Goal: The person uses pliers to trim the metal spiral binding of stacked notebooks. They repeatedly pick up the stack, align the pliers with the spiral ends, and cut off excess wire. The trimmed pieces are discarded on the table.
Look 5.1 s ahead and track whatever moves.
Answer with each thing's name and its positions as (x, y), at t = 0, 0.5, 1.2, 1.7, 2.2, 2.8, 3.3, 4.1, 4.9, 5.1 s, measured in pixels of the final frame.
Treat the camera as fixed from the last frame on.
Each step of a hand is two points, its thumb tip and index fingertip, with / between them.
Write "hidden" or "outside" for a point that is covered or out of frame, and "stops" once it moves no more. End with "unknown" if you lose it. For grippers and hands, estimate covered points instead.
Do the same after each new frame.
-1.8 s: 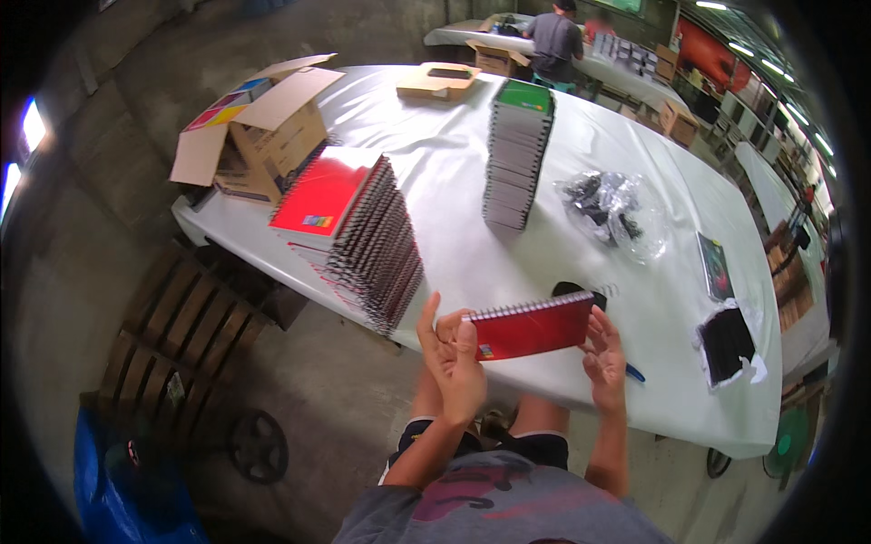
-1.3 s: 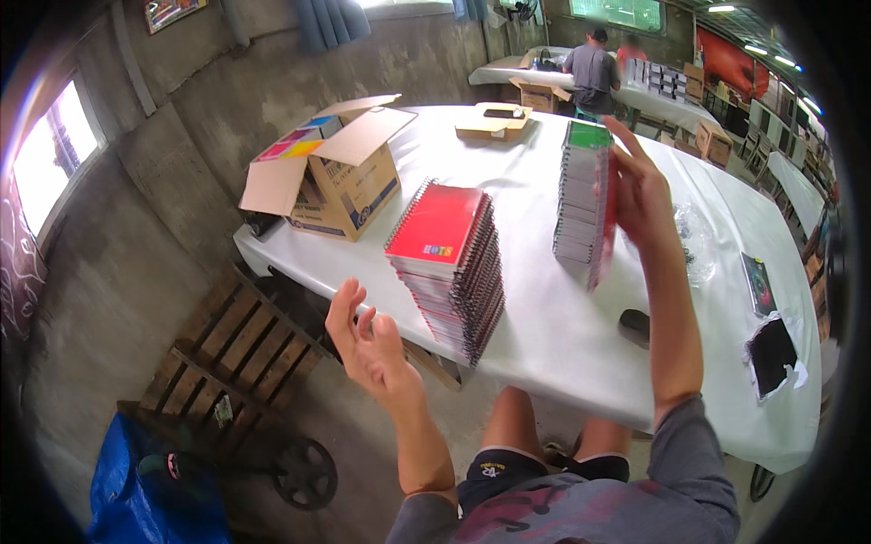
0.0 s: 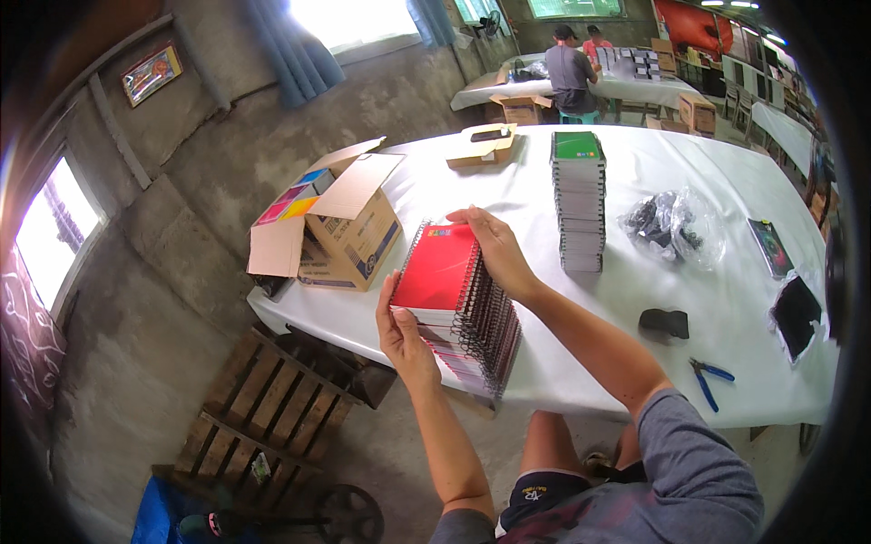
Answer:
red spiral notebook: (437, 268) (430, 266) (417, 268) (411, 275) (478, 276) (495, 276) (531, 289) (531, 289) hidden hidden
stack of red spiral notebooks: (460, 313) (460, 313) (460, 313) (462, 311) (508, 319) (517, 320) (527, 333) stops
blue-handled cutting pliers: (706, 377) (706, 377) (706, 377) (706, 377) (706, 377) (706, 377) (706, 377) (605, 426) (583, 426) (585, 426)
left hand: (396, 307)/(389, 278) (393, 309)/(390, 278) (449, 382)/(422, 356) (474, 389)/(462, 374) (498, 393)/(492, 382) (497, 393)/(492, 379) (532, 430)/(501, 395) (522, 412)/(517, 408) (523, 413)/(523, 412) (523, 413)/(524, 414)
right hand: (474, 208)/(450, 221) (468, 207)/(449, 219) (527, 333)/(510, 309) (517, 348)/(511, 324) (559, 359)/(558, 336) (580, 373)/(580, 353) (694, 377)/(704, 343) (586, 432)/(586, 406) (569, 426)/(567, 410) (575, 427)/(571, 411)

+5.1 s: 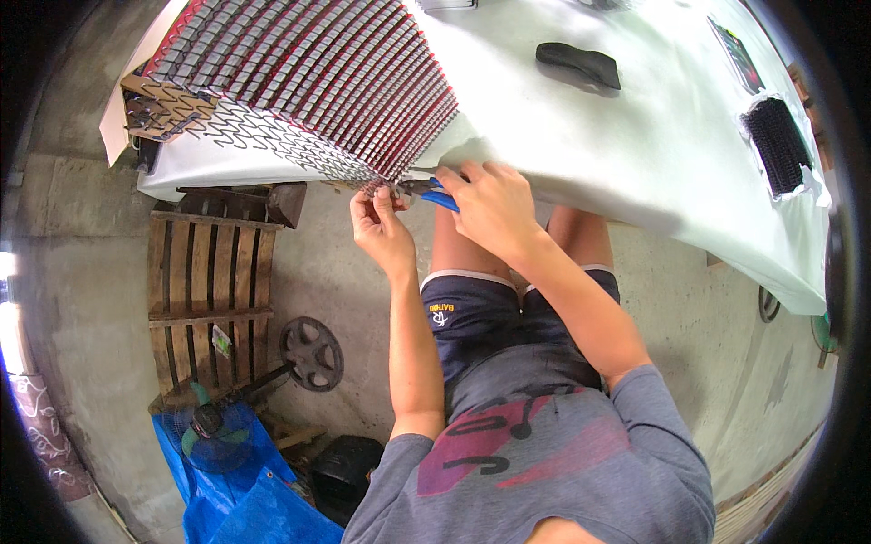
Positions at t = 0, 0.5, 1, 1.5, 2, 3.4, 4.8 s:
right hand: (460, 200)/(449, 177) (450, 199)/(433, 162) (451, 200)/(436, 170) (453, 196)/(441, 171) (447, 200)/(427, 161) (441, 199)/(429, 168) (437, 189)/(428, 167)

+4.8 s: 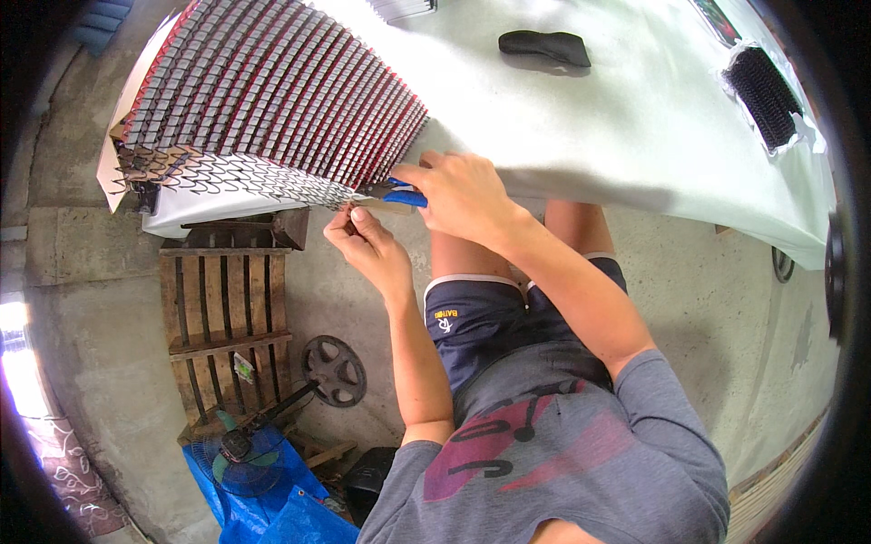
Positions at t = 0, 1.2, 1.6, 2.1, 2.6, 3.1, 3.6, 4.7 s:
blue-handled cutting pliers: (399, 190) (391, 188) (390, 180) (386, 186) (388, 186) (386, 178) (377, 184) (373, 178)
left hand: (356, 210)/(356, 212) (337, 200)/(341, 194) (342, 201)/(340, 193) (339, 200)/(341, 193) (345, 204)/(344, 199) (316, 221)/(331, 197) (327, 202)/(329, 194) (316, 204)/(323, 191)
right hand: (420, 199)/(408, 179) (417, 199)/(404, 178) (416, 191)/(393, 157) (409, 203)/(391, 172) (414, 200)/(390, 171) (409, 191)/(385, 156) (403, 194)/(391, 169) (400, 192)/(382, 157)

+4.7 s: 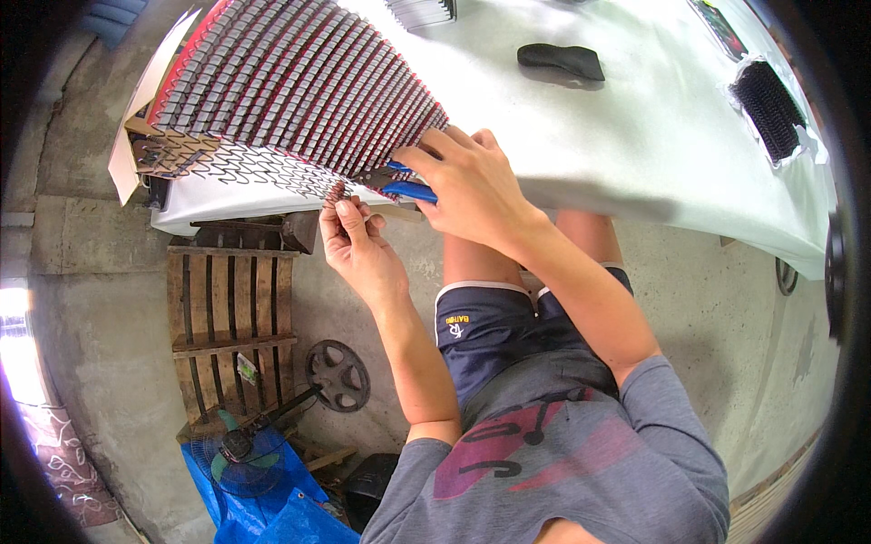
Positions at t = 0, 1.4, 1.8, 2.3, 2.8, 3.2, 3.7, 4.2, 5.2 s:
blue-handled cutting pliers: (395, 181) (392, 177) (396, 175) (395, 168) (389, 174) (388, 177) (408, 164) (675, 144) (677, 141)
bunch of black wire clippings: (347, 218) (342, 226) (355, 225) (346, 224) (341, 218) (340, 219) (335, 237) (556, 164) hidden
left hand: (338, 203)/(345, 191) (344, 202)/(336, 186) (332, 217)/(340, 198) (311, 218)/(321, 191) (328, 200)/(329, 188) (328, 201)/(329, 189) (327, 214)/(327, 206) (542, 129)/(555, 124) (630, 244)/(640, 215)
right hand: (420, 196)/(405, 161) (417, 188)/(403, 160) (419, 186)/(401, 157) (418, 187)/(394, 145) (409, 188)/(392, 153) (412, 184)/(399, 157) (434, 181)/(413, 142) (669, 163)/(678, 130) (677, 165)/(689, 131)

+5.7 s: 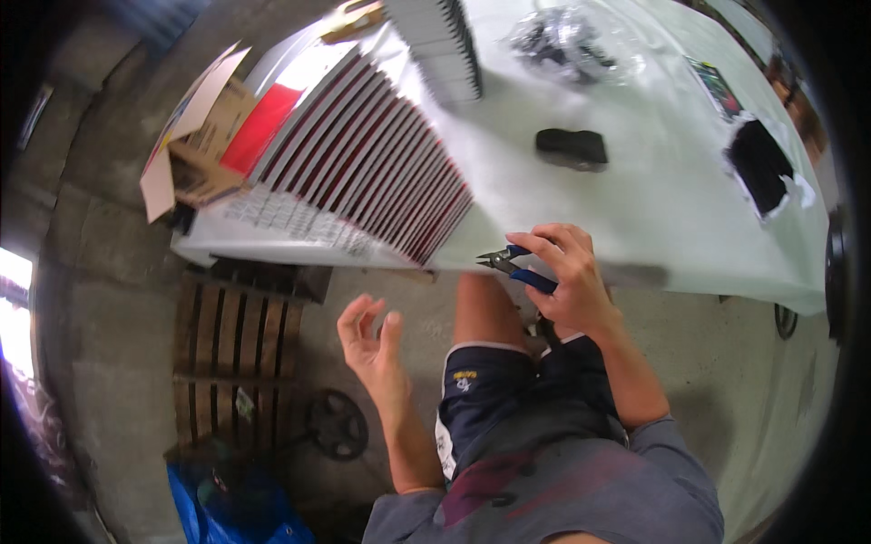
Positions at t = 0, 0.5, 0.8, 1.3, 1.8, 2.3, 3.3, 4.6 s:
blue-handled cutting pliers: (517, 265) (443, 254) (425, 246) (419, 251) (423, 246) (413, 245) stops
left hand: (390, 316)/(367, 302) (373, 268)/(350, 249) (359, 255)/(353, 244) (358, 259)/(354, 247) (360, 262)/(356, 250) (357, 263)/(356, 250) (364, 272)/(354, 267) (349, 252)/(349, 239)
right hand: (529, 279)/(515, 239) (460, 273)/(446, 230) (441, 264)/(428, 220) (438, 265)/(422, 229) (440, 257)/(427, 223) (428, 259)/(415, 219) (427, 247)/(419, 224) (433, 254)/(418, 220)

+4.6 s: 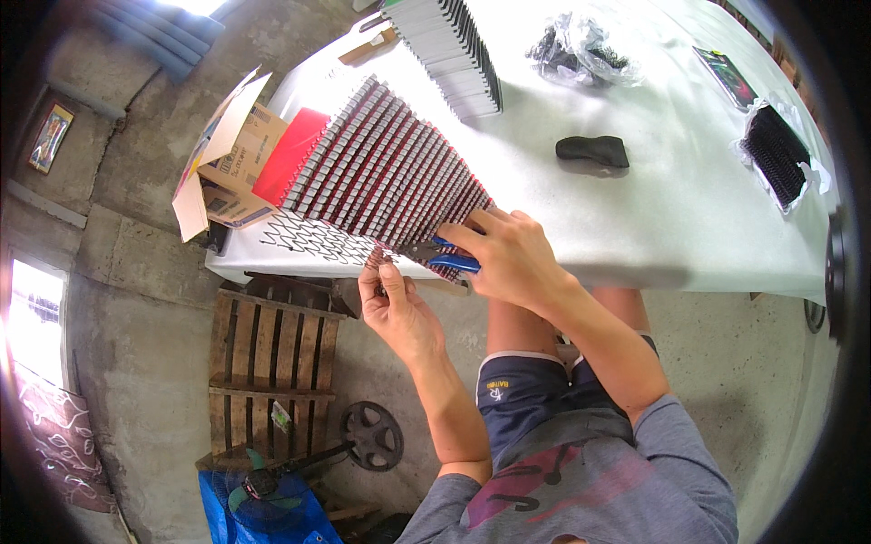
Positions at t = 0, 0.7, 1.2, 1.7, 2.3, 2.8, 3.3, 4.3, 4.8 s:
blue-handled cutting pliers: (442, 254) (432, 248) (437, 253) (441, 246) (428, 246) (429, 247) (424, 238) (422, 245) (426, 239)
bunch of black wire clippings: (384, 286) (388, 273) (386, 286) (386, 291) (364, 257) (365, 256) (357, 258) (374, 274) (401, 305)
left hand: (382, 267)/(381, 254) (376, 264)/(378, 252) (385, 268)/(383, 260) (357, 290)/(371, 275) (370, 253)/(379, 255) (365, 254)/(378, 252) (365, 256)/(358, 249) (382, 263)/(365, 263) (368, 292)/(390, 283)
right hand: (462, 267)/(446, 235) (457, 261)/(436, 222) (457, 259)/(447, 236) (461, 261)/(443, 222) (449, 263)/(430, 224) (450, 256)/(440, 230) (446, 255)/(423, 209) (445, 255)/(434, 230) (448, 250)/(428, 215)

